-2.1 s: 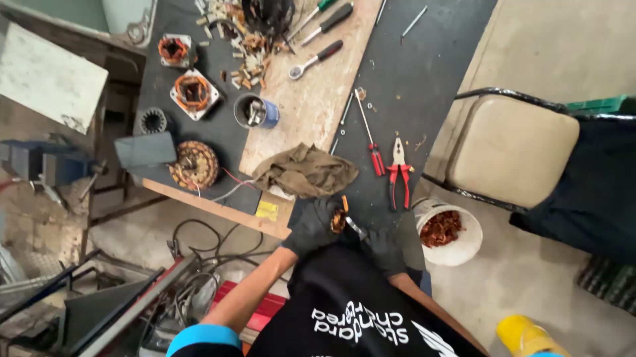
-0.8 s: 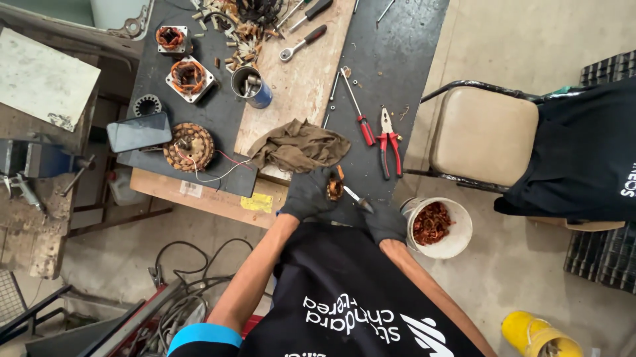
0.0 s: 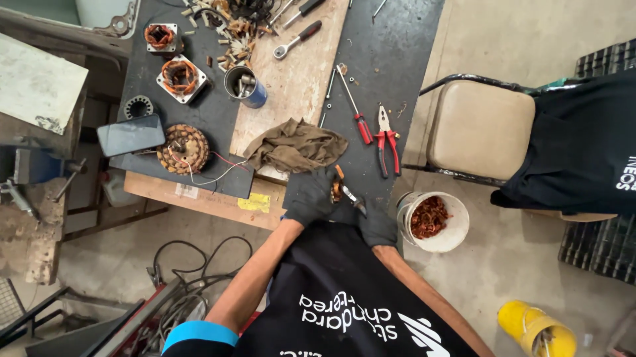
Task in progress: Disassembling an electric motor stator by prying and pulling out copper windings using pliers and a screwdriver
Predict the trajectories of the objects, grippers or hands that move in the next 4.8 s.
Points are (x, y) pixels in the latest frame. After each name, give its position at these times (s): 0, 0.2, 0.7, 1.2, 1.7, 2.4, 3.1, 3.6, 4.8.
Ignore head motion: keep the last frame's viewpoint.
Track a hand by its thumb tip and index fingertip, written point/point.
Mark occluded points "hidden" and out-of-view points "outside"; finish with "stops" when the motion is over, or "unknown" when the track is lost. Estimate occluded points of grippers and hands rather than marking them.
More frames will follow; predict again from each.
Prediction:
left hand: (349, 196)/(334, 176) (349, 206)/(340, 158) (340, 216)/(344, 167) (340, 217)/(344, 171) (338, 215)/(343, 173) (344, 215)/(354, 177) (344, 219)/(352, 175) (342, 216)/(353, 176) (352, 202)/(360, 154)
right hand: (358, 205)/(363, 196) (359, 207)/(366, 197) (358, 210)/(365, 195) (355, 210)/(362, 192) (355, 216)/(361, 194) (350, 216)/(352, 192) (356, 214)/(361, 194) (355, 215)/(355, 194) (352, 218)/(359, 200)

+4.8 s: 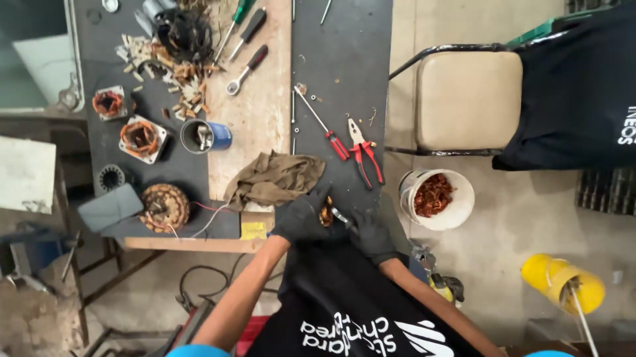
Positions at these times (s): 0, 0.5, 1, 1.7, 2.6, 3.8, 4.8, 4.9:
square motor stator with copper windings: (325, 215) (326, 213) (325, 218) (323, 215) (329, 228) (330, 218) stops
left hand: (337, 233)/(337, 180) (334, 232)/(332, 182) (340, 241)/(334, 190) (327, 236)/(330, 191) (342, 251)/(334, 193) (342, 235)/(335, 191) (344, 227)/(339, 189) (341, 227)/(337, 190)

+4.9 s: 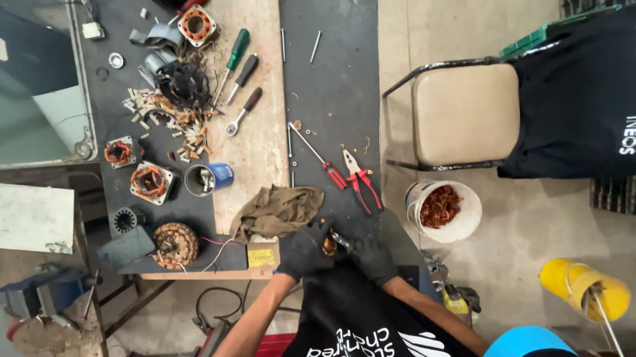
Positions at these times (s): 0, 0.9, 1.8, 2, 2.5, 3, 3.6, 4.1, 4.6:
square motor stator with copper windings: (329, 245) (323, 258) (319, 314) (307, 309) (300, 309) (303, 314) (302, 314) (306, 311) (302, 306)
dark-handled cutting pliers: (349, 246) (352, 250) (390, 262) (376, 274) (362, 314) (362, 309) (364, 307) (366, 304) (364, 297)
left hand: (342, 258)/(336, 221) (334, 271)/(302, 236) (343, 339)/(304, 283) (346, 327)/(306, 271) (341, 312)/(300, 255) (336, 318)/(297, 258) (329, 318)/(294, 258) (326, 317)/(295, 256) (321, 316)/(294, 255)
right hand: (351, 249)/(358, 241) (355, 266)/(364, 244) (400, 287)/(392, 257) (386, 298)/(377, 268) (375, 333)/(358, 306) (379, 327)/(362, 294) (385, 325)/(371, 302) (382, 309)/(365, 284) (366, 301)/(373, 296)

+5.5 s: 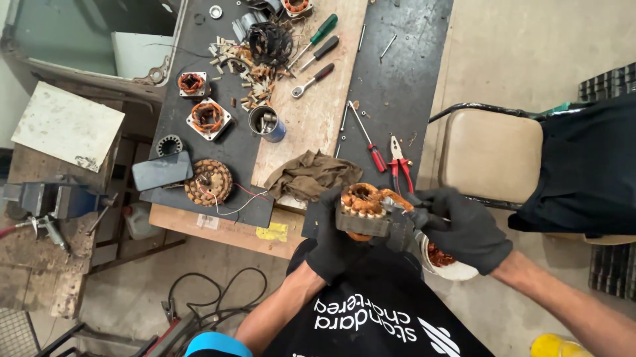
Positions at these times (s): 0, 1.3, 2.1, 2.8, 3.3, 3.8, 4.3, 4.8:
right hand: (414, 217)/(432, 207) (419, 228)/(422, 227) (429, 222)/(438, 193) (422, 220)/(427, 210) (422, 222)/(430, 220) (425, 226)/(432, 226) (422, 231)/(417, 211) (423, 229)/(433, 205)

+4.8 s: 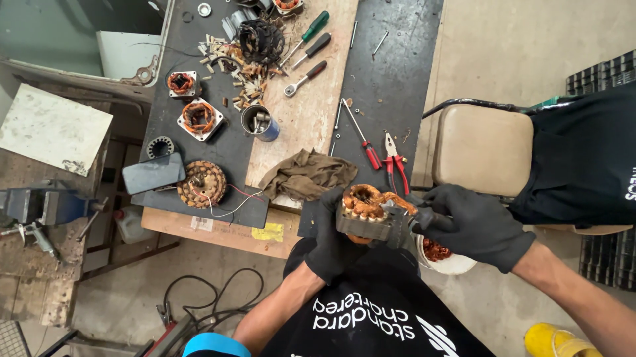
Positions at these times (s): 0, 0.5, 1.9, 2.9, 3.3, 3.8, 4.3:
square motor stator with copper windings: hidden hidden (370, 214) (370, 224) (359, 226) (332, 218) (326, 210)
dark-handled cutting pliers: (420, 216) (423, 212) (421, 220) (422, 241) (455, 226) (492, 236) (512, 274)
right hand: (423, 227)/(432, 203) (423, 218)/(418, 189) (417, 225)/(423, 215) (434, 262)/(424, 268) (462, 252)/(447, 266) (483, 235)/(479, 251) (513, 283)/(514, 279)

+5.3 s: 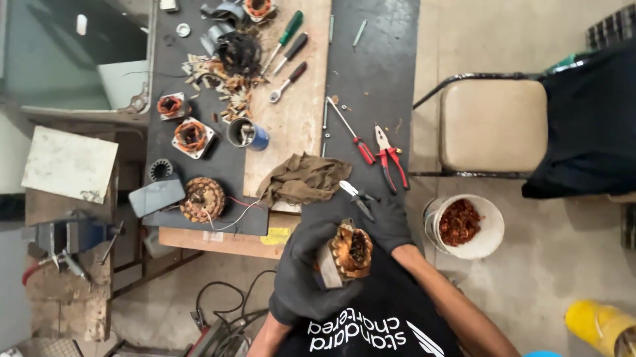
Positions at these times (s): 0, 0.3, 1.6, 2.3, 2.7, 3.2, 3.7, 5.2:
square motor stator with copper windings: (344, 255) (330, 250) (323, 207) (325, 194) (326, 199) (310, 207) (327, 213) (343, 195)
dark-handled cutting pliers: (359, 200) (356, 195) (362, 207) (381, 256) (378, 253) (404, 248) (391, 241) (369, 216)
left hand: (359, 281)/(330, 229) (353, 271)/(323, 226) (310, 196)/(345, 205) (286, 196)/(327, 177) (293, 186)/(328, 174) (277, 190)/(325, 179) (294, 187)/(336, 182) (354, 213)/(336, 175)
right hand: (358, 206)/(362, 191) (352, 202)/(364, 176) (365, 225)/(358, 209) (429, 296)/(379, 267) (426, 292)/(394, 258) (427, 284)/(396, 242) (414, 256)/(389, 238) (378, 238)/(374, 225)

